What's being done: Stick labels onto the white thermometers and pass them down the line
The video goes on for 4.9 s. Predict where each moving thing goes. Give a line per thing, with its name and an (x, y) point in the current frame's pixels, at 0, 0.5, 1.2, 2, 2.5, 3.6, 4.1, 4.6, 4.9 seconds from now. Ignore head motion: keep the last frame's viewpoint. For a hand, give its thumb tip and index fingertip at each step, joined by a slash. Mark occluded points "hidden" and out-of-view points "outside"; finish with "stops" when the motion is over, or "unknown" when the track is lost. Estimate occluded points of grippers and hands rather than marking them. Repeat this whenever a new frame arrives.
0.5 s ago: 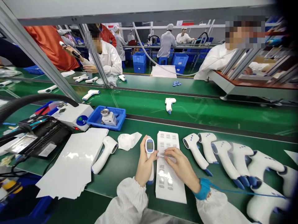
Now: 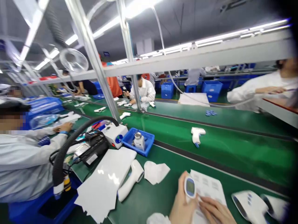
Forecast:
white thermometer: (190, 190) (192, 189) (189, 187) (216, 219) (218, 220) (217, 222) (217, 220) (218, 217) (215, 209)
left hand: (200, 196)/(186, 172) (199, 199)/(188, 171) (193, 187)/(183, 165) outside/(203, 194) outside/(204, 194) (212, 222)/(202, 195) (212, 222)/(201, 195) outside/(202, 192) (214, 222)/(196, 183)
right hand: (201, 207)/(197, 204) (198, 200)/(198, 202) (200, 201)/(200, 205) (217, 214)/(219, 219) (220, 212)/(219, 214) (217, 208)/(218, 212) (217, 207)/(218, 210) (212, 201)/(208, 200) (215, 199)/(210, 193)

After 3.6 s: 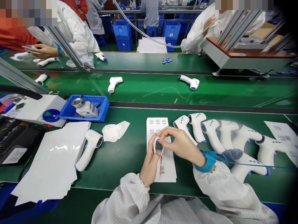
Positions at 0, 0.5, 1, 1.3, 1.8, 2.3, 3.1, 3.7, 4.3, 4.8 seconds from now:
white thermometer: (158, 152) (157, 151) (157, 150) (154, 147) (138, 67) (91, 86) stops
white thermometer: (190, 82) (190, 82) (190, 82) (190, 82) (190, 82) (160, 67) (128, 154) (136, 150) (134, 152) outside
left hand: (159, 149)/(154, 134) (158, 148)/(153, 135) (163, 157)/(154, 133) (159, 149)/(148, 129) (141, 132)/(140, 124) unknown
right hand: (161, 140)/(161, 142) (161, 139)/(162, 141) (158, 137)/(156, 137) (160, 135)/(158, 132) (146, 90)/(149, 87) (162, 77)/(164, 75) (154, 146)/(150, 142) (154, 151)/(152, 153) (158, 165)/(162, 168) unknown

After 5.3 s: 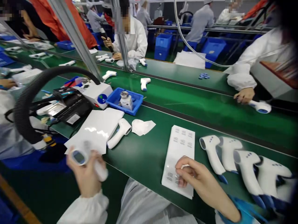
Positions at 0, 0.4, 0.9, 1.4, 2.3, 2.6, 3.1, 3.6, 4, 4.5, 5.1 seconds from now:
white thermometer: (85, 158) (182, 158) (187, 157) (188, 157) (189, 157) (188, 157) (192, 155) (189, 156) (193, 155) (200, 152) (181, 132)
left hand: (98, 152)/(73, 148) (188, 161)/(179, 142) (187, 163)/(180, 142) (187, 164)/(180, 141) (184, 157)/(178, 141) (184, 157)/(178, 141) (186, 162)/(178, 141) (184, 165)/(180, 140) (184, 169)/(182, 142) (189, 172)/(184, 138) (175, 144)/(164, 124)
right hand: (176, 169)/(176, 173) (186, 171)/(185, 172) (187, 153)/(188, 153) (188, 151)/(188, 151) (187, 150)/(188, 151) (188, 149)/(187, 151) (180, 155)/(183, 144) (184, 144)/(183, 145) (183, 159)/(181, 145) (190, 149)/(187, 142) (179, 150)/(176, 139)

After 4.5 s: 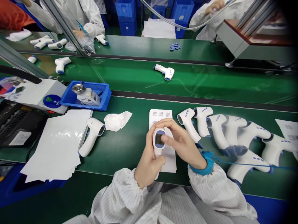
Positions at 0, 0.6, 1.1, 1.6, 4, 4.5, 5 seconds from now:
white thermometer: (159, 144) (139, 130) (164, 47) (46, 69) stops
white thermometer: (165, 72) (165, 72) (165, 72) (122, 69) outside outside hidden
left hand: (165, 156)/(156, 124) (147, 133)/(133, 114) (140, 128)/(144, 124) (115, 116)/(108, 107) outside outside (97, 146)/(76, 132)
right hand: (160, 135)/(156, 129) (150, 140)/(148, 127) (165, 76)/(174, 72) (137, 84)/(135, 77) unknown

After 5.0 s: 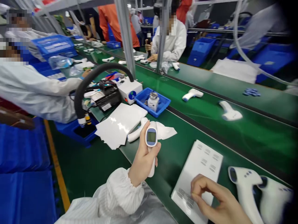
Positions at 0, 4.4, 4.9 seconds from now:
white thermometer: (151, 142) hidden (86, 145)

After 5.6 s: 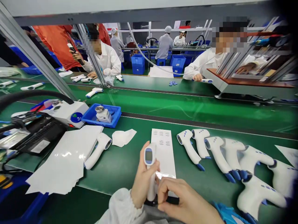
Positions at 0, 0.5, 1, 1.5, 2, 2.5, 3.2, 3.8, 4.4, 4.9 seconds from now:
white thermometer: (150, 163) (164, 161) stops
left hand: (159, 158)/(148, 143) (171, 163)/(160, 144) (168, 164)/(159, 144) (169, 162)/(159, 144) (163, 158)/(158, 144) (162, 158)/(157, 145) (167, 167)/(158, 145) (166, 166)/(158, 145) unknown
right hand: (160, 203)/(163, 205) (170, 159)/(170, 162) (167, 151)/(166, 153) (166, 151)/(166, 153) (165, 150)/(165, 151) (163, 147)/(165, 148) (162, 151)/(158, 147) (159, 151)/(157, 148) (166, 149)/(167, 153) (164, 150)/(164, 148)

